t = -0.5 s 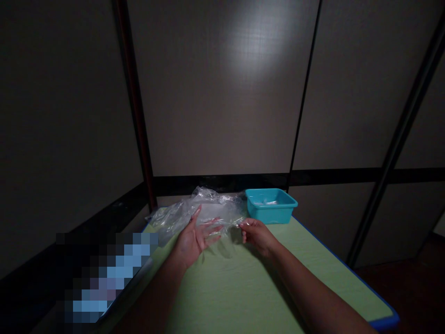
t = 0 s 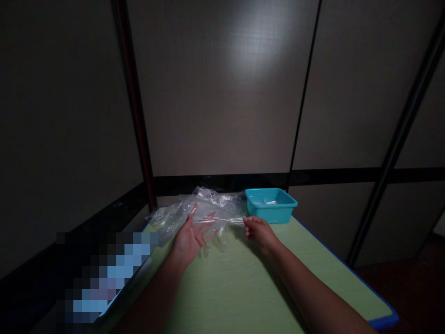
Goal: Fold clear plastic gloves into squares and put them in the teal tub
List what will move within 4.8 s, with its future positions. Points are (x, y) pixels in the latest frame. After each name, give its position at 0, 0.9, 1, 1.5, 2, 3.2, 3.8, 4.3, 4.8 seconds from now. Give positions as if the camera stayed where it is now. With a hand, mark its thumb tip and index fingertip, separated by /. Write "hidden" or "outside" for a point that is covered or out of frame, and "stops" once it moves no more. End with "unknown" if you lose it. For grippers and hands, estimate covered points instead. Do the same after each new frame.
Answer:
clear plastic glove: (218, 225) (204, 216) (210, 211) (229, 233) (228, 241) (231, 228) (237, 240) (239, 241) (235, 248)
left hand: (196, 213)/(200, 206) (189, 215)/(185, 201) (202, 220)/(202, 203) (229, 254)/(232, 234) (216, 230)/(213, 213) (216, 229)/(212, 220) (219, 234)/(222, 220) (213, 228)/(224, 234) (221, 236)/(221, 230)
right hand: (244, 217)/(249, 226) (245, 219)/(245, 220) (245, 218)/(245, 219) (240, 223)/(241, 227) (243, 229)/(244, 229) (253, 214)/(251, 212) (256, 217)/(252, 213) (254, 212)/(250, 210) (252, 220)/(248, 218)

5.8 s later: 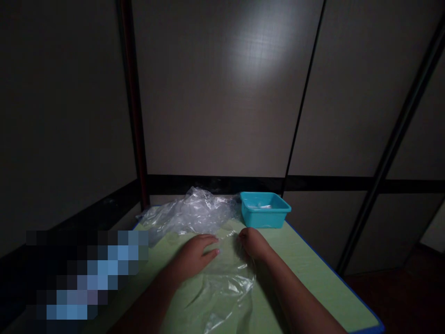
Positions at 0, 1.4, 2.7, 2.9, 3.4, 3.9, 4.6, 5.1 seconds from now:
clear plastic glove: (221, 283) (215, 288) (214, 278) (211, 276) (215, 279) (215, 281) stops
left hand: (218, 250)/(221, 241) (203, 236)/(204, 232) (213, 230)/(212, 236) (204, 222)/(207, 232) (212, 230)/(209, 236) (203, 226)/(203, 229) stops
right hand: (241, 239)/(239, 243) (229, 292)/(219, 242) (230, 301)/(218, 242) (231, 301)/(218, 242) (233, 299)/(221, 239) (232, 298)/(221, 239) (234, 300)/(222, 240) (227, 292)/(219, 241)

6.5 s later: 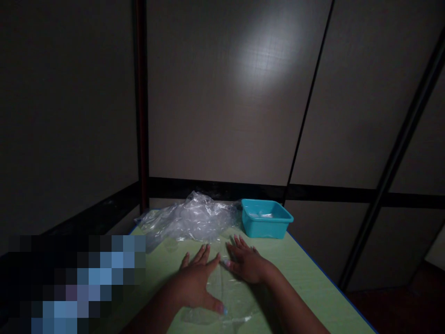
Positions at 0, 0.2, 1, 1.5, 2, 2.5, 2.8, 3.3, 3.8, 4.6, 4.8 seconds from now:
clear plastic glove: (220, 289) (220, 288) (220, 289) (220, 290) (220, 292) (206, 296) (206, 297) (209, 296) stops
left hand: (221, 318)/(219, 255) (222, 292)/(214, 249) (235, 319)/(225, 246) (228, 285)/(218, 248) (223, 296)/(216, 247) (213, 264)/(211, 240) (206, 253)/(207, 245) (202, 246)/(202, 243) (204, 246)/(206, 244) (207, 248)/(206, 239) (211, 255)/(208, 235)
right hand: (226, 264)/(228, 243) (226, 267)/(225, 243) (220, 275)/(222, 240) (220, 284)/(221, 245) (228, 261)/(230, 241) (223, 274)/(223, 242) (227, 258)/(228, 247) (226, 256)/(231, 251) (223, 263)/(227, 259) (233, 261)/(222, 259) (234, 260)/(219, 258)

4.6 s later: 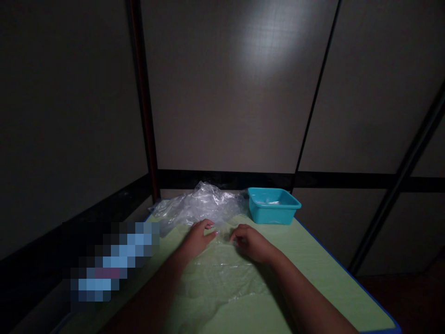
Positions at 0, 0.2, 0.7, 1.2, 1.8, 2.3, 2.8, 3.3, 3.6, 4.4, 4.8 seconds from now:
clear plastic glove: (219, 272) (218, 272) (219, 271) (224, 270) (224, 271) (224, 269) (224, 266) (218, 270) (218, 274) (224, 262) (224, 265)
left hand: (216, 233)/(214, 225) (219, 238)/(216, 221) (210, 217)/(215, 221) (226, 256)/(227, 235) (224, 252)/(224, 227) (221, 250)/(219, 225) (218, 229)/(219, 227) (220, 229)/(218, 237) (224, 236)/(223, 240) (225, 248)/(224, 240) (223, 261)/(222, 258)
right hand: (240, 244)/(230, 242) (241, 243)/(227, 241) (231, 251)/(227, 242) (241, 219)/(238, 226) (243, 220)/(245, 229) (238, 228)/(242, 235) (237, 241)/(239, 242) (223, 281)/(220, 275) (221, 314)/(210, 291) (223, 263)/(224, 260) (224, 256)/(225, 254)

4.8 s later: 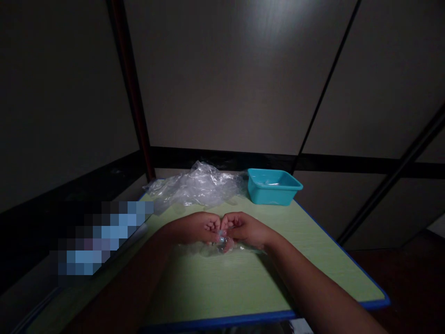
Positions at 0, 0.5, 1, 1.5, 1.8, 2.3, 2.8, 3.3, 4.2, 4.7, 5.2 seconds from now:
clear plastic glove: (221, 243) (222, 251) (223, 254) (222, 253) (220, 250) (220, 251) (224, 249) (229, 246) (224, 244) (226, 244) (230, 237)
left hand: (220, 239)/(219, 236) (224, 251)/(219, 255) (221, 252)/(218, 255) (218, 249)/(214, 246) (220, 233)/(219, 230) (219, 234)/(218, 208) (217, 226)/(216, 207) (239, 265)/(247, 221) (209, 225)/(204, 218) (207, 216)/(205, 215) (225, 219)/(216, 227)
right hand: (222, 235)/(223, 232) (229, 236)/(232, 259) (234, 266)/(239, 269) (237, 264)/(242, 265) (235, 265)/(240, 257) (223, 241)/(224, 255) (235, 207)/(233, 216) (243, 204)/(244, 210) (238, 226)/(243, 219) (238, 221)/(238, 221) (243, 215)/(243, 216)

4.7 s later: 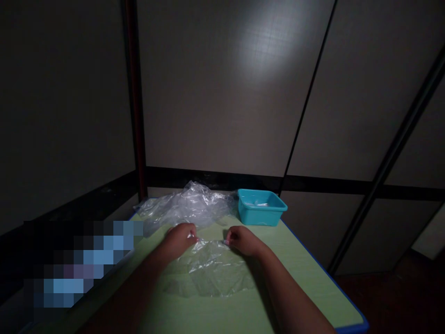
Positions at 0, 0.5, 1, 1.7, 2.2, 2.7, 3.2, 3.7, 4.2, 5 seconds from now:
clear plastic glove: (214, 268) (218, 260) (216, 261) (215, 263) (216, 256) (216, 252) (215, 250) (216, 252) stops
left hand: (197, 237)/(195, 237) (214, 241)/(205, 250) (208, 220)/(216, 241) (210, 223)/(210, 246) (209, 224)/(209, 244) (208, 224)/(208, 242) (204, 219)/(205, 234) (212, 252)/(209, 257) (209, 236)/(209, 235) (211, 256)/(220, 239)
right hand: (227, 243)/(227, 243) (232, 237)/(232, 238) (228, 237)/(229, 239) (231, 236)/(226, 238) (230, 232)/(228, 233) (230, 229)/(227, 231) (227, 232)/(225, 232) (229, 239)/(224, 240) (226, 249)/(223, 249) (225, 249)/(223, 251)

